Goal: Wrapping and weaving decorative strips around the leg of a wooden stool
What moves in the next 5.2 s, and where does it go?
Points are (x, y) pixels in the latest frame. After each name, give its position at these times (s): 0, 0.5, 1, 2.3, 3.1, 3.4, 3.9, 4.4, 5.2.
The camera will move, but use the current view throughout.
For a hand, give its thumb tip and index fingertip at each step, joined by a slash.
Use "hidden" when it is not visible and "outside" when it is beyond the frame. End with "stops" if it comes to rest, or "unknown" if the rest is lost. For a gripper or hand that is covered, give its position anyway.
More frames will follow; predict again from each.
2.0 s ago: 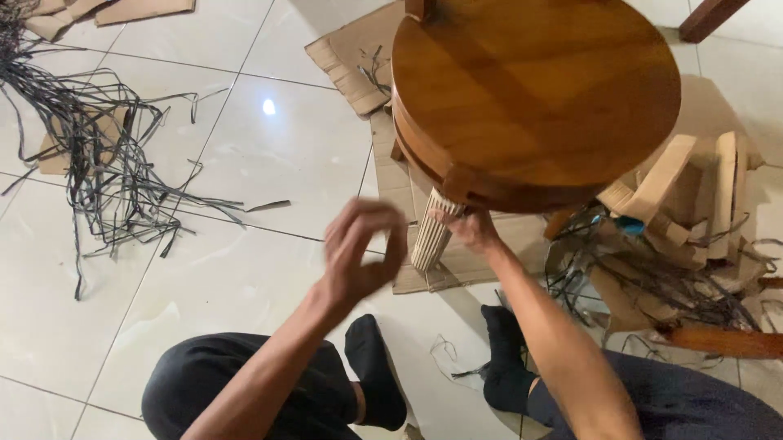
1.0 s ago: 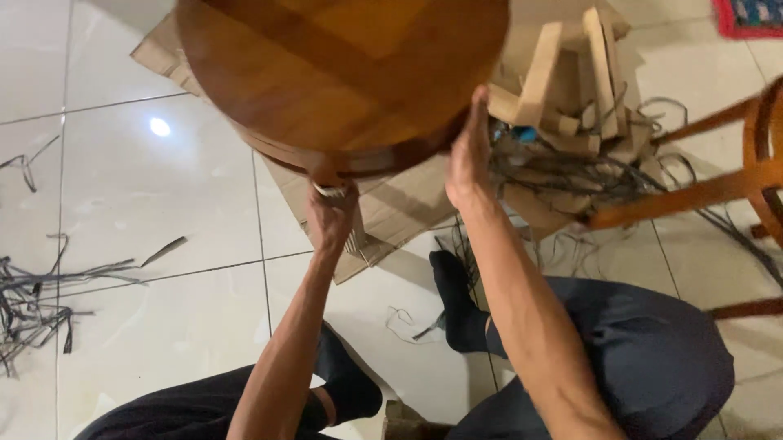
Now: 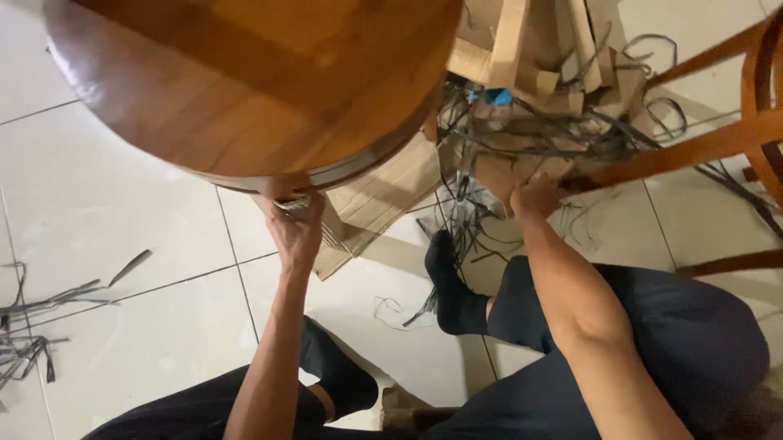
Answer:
round wooden stool: (254, 71) (250, 70) (255, 64) (279, 45) stops
black plastic tie strip: (519, 183) (435, 173) (353, 181) (320, 191) hidden hidden hidden hidden (258, 198)
left hand: (322, 196)/(295, 177) (320, 186)/(291, 175) (318, 184)/(279, 167) (304, 200)/(270, 155) (290, 209)/(277, 178) (283, 213)/(282, 188) (280, 208)/(282, 177) (275, 198)/(281, 178) (266, 190)/(266, 186)
right hand: (524, 180)/(533, 185) (428, 167)/(424, 170) (342, 174)/(344, 172) (291, 204)/(304, 172) (285, 212)/(294, 173) (297, 213)/(304, 185) (288, 212)/(303, 199) (292, 212)/(312, 206) (302, 194)/(315, 179)

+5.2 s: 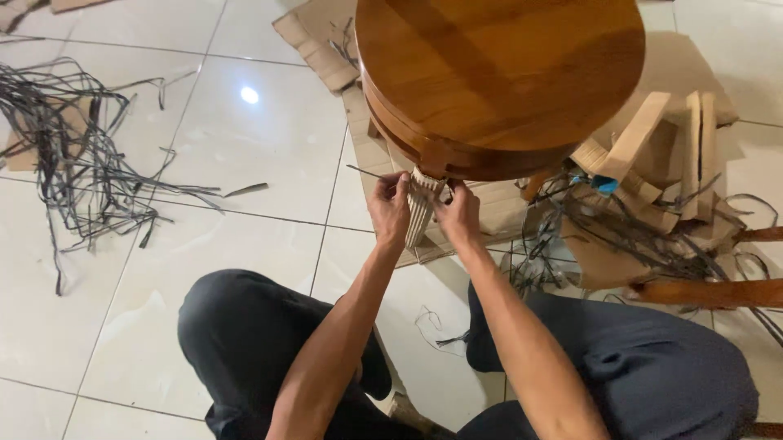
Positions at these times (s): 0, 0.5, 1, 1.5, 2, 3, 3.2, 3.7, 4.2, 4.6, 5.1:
corrugated cardboard sleeve: (420, 208) (420, 208) (420, 208) (420, 208) (420, 208) (420, 208) (420, 208) (453, 197) (426, 212) (424, 207) (436, 204)
black plastic tie strip: (394, 181) (433, 218) (436, 221) (420, 214) (421, 216) (436, 218) (445, 222) (450, 220) (438, 217) (461, 210) (456, 214)
left hand: (408, 177)/(405, 175) (430, 223)/(432, 219) (421, 231)/(420, 234) (419, 238)/(415, 244) (408, 219)/(412, 202) (433, 220)/(421, 173) (427, 206)/(423, 184) (458, 199)/(449, 178) (454, 202)/(441, 178) (451, 206)/(436, 174) (448, 214)/(435, 176)
right hand: (426, 193)/(439, 188) (445, 217)/(444, 217) (461, 236)/(456, 231) (427, 222)/(426, 215) (428, 217)/(422, 214) (435, 218)/(432, 218) (444, 225)/(445, 218) (452, 218)/(451, 218) (443, 221)/(442, 217) (454, 213)/(462, 209) (435, 207)/(449, 210)

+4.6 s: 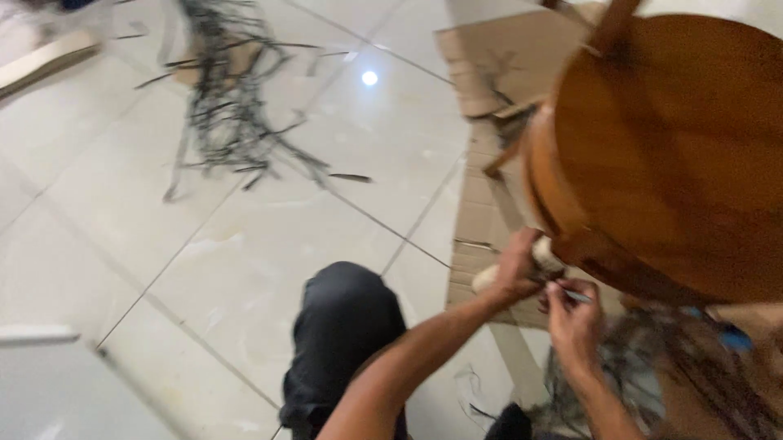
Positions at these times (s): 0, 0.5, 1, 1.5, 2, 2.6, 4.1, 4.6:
corrugated cardboard sleeve: (520, 266) (536, 268) (542, 269) (540, 266) (539, 266) (538, 267) (534, 275) (534, 275)
black plastic tie strip: (563, 288) (555, 291) (559, 290) (556, 284) (558, 283) (555, 278) (535, 274) (526, 291)
left hand: (548, 276)/(547, 238) (540, 283)/(544, 238) (545, 288)/(546, 240) (546, 284)/(541, 242) (544, 282)/(538, 241) (549, 284)/(537, 242) (519, 253)/(526, 257) (533, 283)/(528, 293)
right hand: (554, 289)/(563, 288) (536, 274)/(546, 282) (536, 271)/(542, 293) (552, 282)/(555, 280) (570, 279)/(575, 281) (564, 285)/(571, 279) (558, 295)/(554, 294) (526, 312)/(520, 303)

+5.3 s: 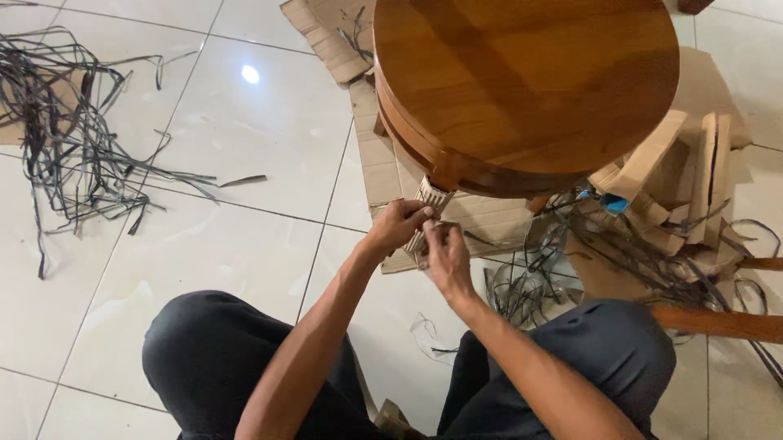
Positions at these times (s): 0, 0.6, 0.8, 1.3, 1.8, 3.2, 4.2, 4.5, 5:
black plastic tie strip: (438, 224) (430, 217) (437, 210) (438, 208) (439, 206) (435, 202) (428, 199) (429, 201) (437, 194)
left hand: (431, 213)/(432, 224) (434, 203)/(433, 208) (434, 209)/(434, 210) (433, 202)/(430, 218) (431, 207)/(428, 222) (410, 198)/(410, 200) (376, 189)/(382, 195) (375, 186)/(379, 192) (420, 198)/(417, 199)
right hand: (428, 226)/(429, 238) (425, 227)/(424, 243) (443, 212)/(438, 226) (443, 214)/(440, 217) (439, 212)/(436, 213) (458, 207)/(451, 208) (478, 205)/(466, 207) (482, 203)/(475, 205) (477, 199)/(471, 197)

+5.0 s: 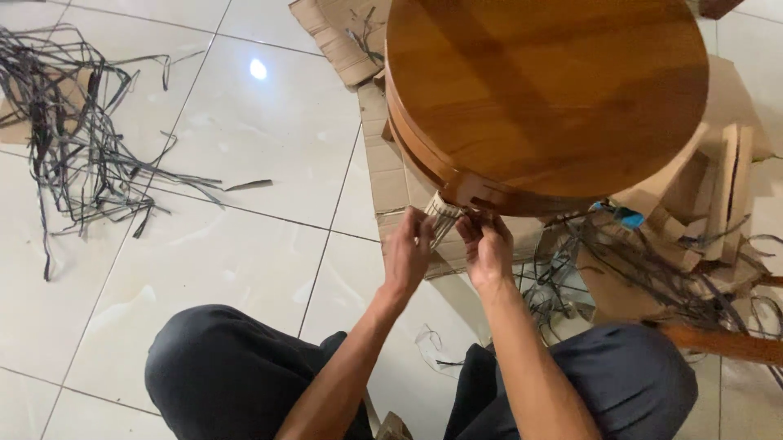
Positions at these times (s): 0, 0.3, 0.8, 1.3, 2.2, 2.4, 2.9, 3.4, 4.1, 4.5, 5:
black plastic tie strip: (448, 213) (455, 216) (450, 223) (449, 225) (451, 229) (450, 231) (451, 229) (450, 230) (451, 229) (449, 228) (450, 220)
left hand: (430, 217)/(428, 218) (450, 227)/(445, 228) (443, 226)/(442, 224) (447, 223)/(444, 226) (450, 231)/(447, 229) (450, 229)/(447, 227) (453, 227)/(451, 224) (451, 224)/(448, 221) (452, 225)/(452, 225) (448, 222)/(449, 226) (448, 223)/(448, 215)
right hand: (488, 217)/(483, 215) (490, 220)/(483, 221) (460, 230)/(461, 231) (456, 235)/(452, 236) (462, 227)/(464, 226) (456, 236)/(455, 237) (460, 222)/(462, 226) (460, 222)/(458, 218) (457, 221)/(455, 219) (450, 233)/(448, 215) (456, 220)/(457, 221)

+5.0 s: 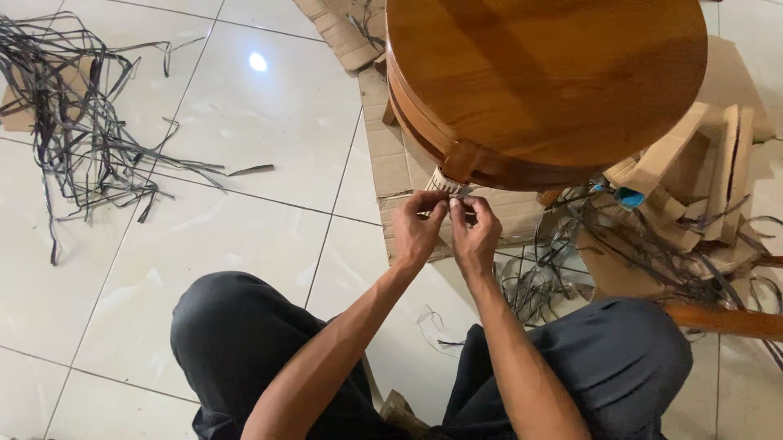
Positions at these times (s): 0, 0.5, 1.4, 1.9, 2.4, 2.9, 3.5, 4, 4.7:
round wooden stool: (546, 78) (546, 78) (546, 78) (546, 78) (546, 78) (546, 78) (546, 78) (543, 93) (536, 97)
corrugated cardboard sleeve: (440, 196) (440, 196) (440, 196) (440, 196) (440, 196) (440, 196) (430, 199) (434, 185) (454, 163)
left hand: (447, 203)/(447, 196) (448, 209)/(447, 204) (436, 200)/(432, 194) (439, 200)/(437, 199) (428, 196)/(428, 198) (422, 201)/(414, 193) (450, 211)/(428, 174) (455, 217)/(436, 181) (453, 214)/(436, 179)
right hand: (455, 200)/(457, 201) (456, 200)/(453, 206) (475, 199)/(472, 204) (475, 198)/(472, 204) (474, 203)/(470, 208) (492, 208)/(485, 210) (431, 223)/(442, 199) (430, 214)/(439, 203) (436, 242)/(457, 234)

